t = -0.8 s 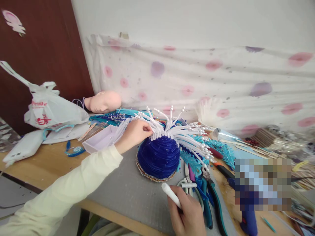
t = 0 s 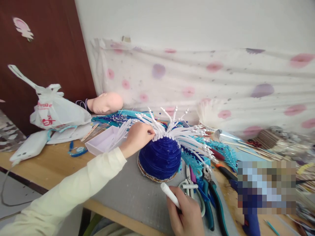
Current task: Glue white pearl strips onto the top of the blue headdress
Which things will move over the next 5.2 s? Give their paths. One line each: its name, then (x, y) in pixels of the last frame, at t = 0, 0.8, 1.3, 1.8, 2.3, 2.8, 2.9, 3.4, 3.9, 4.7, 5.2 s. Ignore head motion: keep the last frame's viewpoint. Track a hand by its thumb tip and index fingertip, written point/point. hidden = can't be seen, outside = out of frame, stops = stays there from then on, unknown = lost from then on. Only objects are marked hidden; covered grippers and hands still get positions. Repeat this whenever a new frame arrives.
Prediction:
white marker pen: (172, 197) (162, 167) (157, 159) (157, 160) (153, 173) (163, 185) (162, 191) (176, 194) (210, 205) (205, 194) (189, 181)
left hand: (152, 134)/(155, 136) (150, 133)/(151, 136) (145, 127)/(147, 129) (146, 126)/(147, 128) (137, 126)/(138, 124) (103, 127)/(105, 136) (107, 133)/(108, 142) (163, 182)/(161, 179) (153, 163)/(156, 166) (159, 136)/(160, 140) (166, 149)/(167, 138)
right hand: (170, 196)/(162, 194) (161, 162)/(152, 159) (155, 156)/(149, 154) (158, 157)/(149, 153) (152, 167)/(144, 163) (157, 176)/(148, 167) (153, 176)/(147, 167) (161, 181)/(151, 181) (188, 187)/(179, 200) (189, 172)/(190, 197) unknown

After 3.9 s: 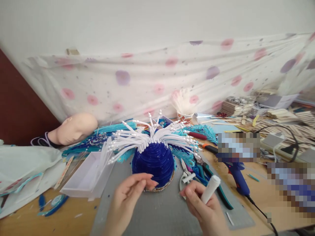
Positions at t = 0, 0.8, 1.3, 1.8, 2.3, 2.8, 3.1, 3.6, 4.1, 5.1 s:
white marker pen: (209, 192) (202, 182) (185, 177) (172, 174) (159, 170) (151, 174) (148, 171) (149, 173) (149, 172) hidden
left hand: (147, 178)/(151, 178) (143, 146)/(146, 149) (155, 156)/(153, 143) (156, 158)/(153, 144) (153, 158)/(151, 141) (157, 167)/(155, 155) (157, 166)/(157, 154) (153, 167)/(157, 148) (151, 173)/(151, 151) (150, 172)/(139, 149)
right hand: (186, 186)/(183, 200) (183, 168)/(192, 191) unknown

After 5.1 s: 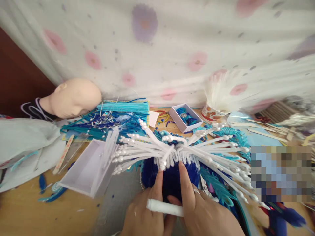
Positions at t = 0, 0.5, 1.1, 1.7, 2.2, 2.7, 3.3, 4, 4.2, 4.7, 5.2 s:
white marker pen: hidden hidden (181, 230) (196, 219) (197, 208) (197, 209) (191, 208) (283, 180) (278, 172) (260, 187) (249, 196)
left hand: (169, 203)/(159, 169) (168, 203)/(158, 170) (165, 196)/(165, 174) (178, 183)/(179, 166) (173, 180)/(179, 167) (172, 179)/(184, 164) (173, 179)/(180, 165) (190, 169)/(195, 158) (188, 167)/(193, 158) (179, 208)/(185, 211) (163, 235)/outside

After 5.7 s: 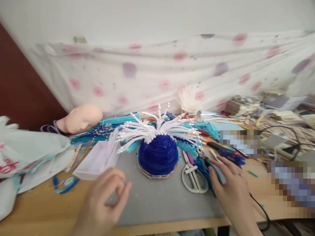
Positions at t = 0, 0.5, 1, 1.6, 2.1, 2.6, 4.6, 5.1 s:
folded white pearl-tipped strip: hidden hidden (114, 170) (143, 173) (156, 187) (162, 191) (167, 181) (169, 185)
left hand: (122, 177)/(115, 198) (105, 157)/(102, 158) (115, 166)/(112, 161) (164, 171)/(160, 173) (167, 172)/(172, 172) (172, 175)/(177, 173) unknown

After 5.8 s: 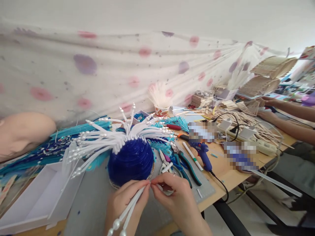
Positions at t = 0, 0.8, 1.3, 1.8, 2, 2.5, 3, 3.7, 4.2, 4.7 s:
folded white pearl-tipped strip: (130, 206) (138, 208) (135, 206) (132, 184) (124, 186) (122, 191) (134, 206) (141, 210) (145, 213) (124, 196)
left hand: (145, 184)/(151, 184) (150, 185)/(152, 185) (152, 181)/(151, 183) (152, 176)/(152, 177) (144, 173)/(144, 176) (143, 174)/(139, 177) (151, 183)/(153, 181) (151, 186)/(155, 186) (152, 189)/(160, 189) (146, 176)/(142, 176)
right hand: (157, 183)/(150, 186) (158, 183)/(154, 186) (159, 180)/(155, 183) (160, 183)/(156, 181) (182, 172)/(185, 186) (198, 156)/(210, 162) (159, 184)/(153, 181) (159, 183)/(154, 185) (159, 182)/(154, 184) (207, 161)/(219, 169)

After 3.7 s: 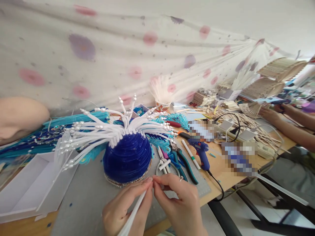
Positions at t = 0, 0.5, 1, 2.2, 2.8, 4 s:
folded white pearl-tipped strip: (136, 208) (141, 212) (118, 193) (110, 195) (109, 198) (94, 202)
blue hot glue gun: (200, 149) (200, 149) (200, 149) (193, 186) (192, 187) (199, 181)
left hand: (147, 184)/(152, 184) (149, 187)/(158, 189) (143, 174)/(139, 173) (139, 179)/(131, 185) (140, 181)/(132, 188) (121, 181)/(112, 183)
right hand: (156, 182)/(151, 183) (156, 180)/(151, 181) (206, 161)/(217, 169) (193, 194)/(177, 182) (193, 191)/(174, 180) (184, 177)/(184, 181)

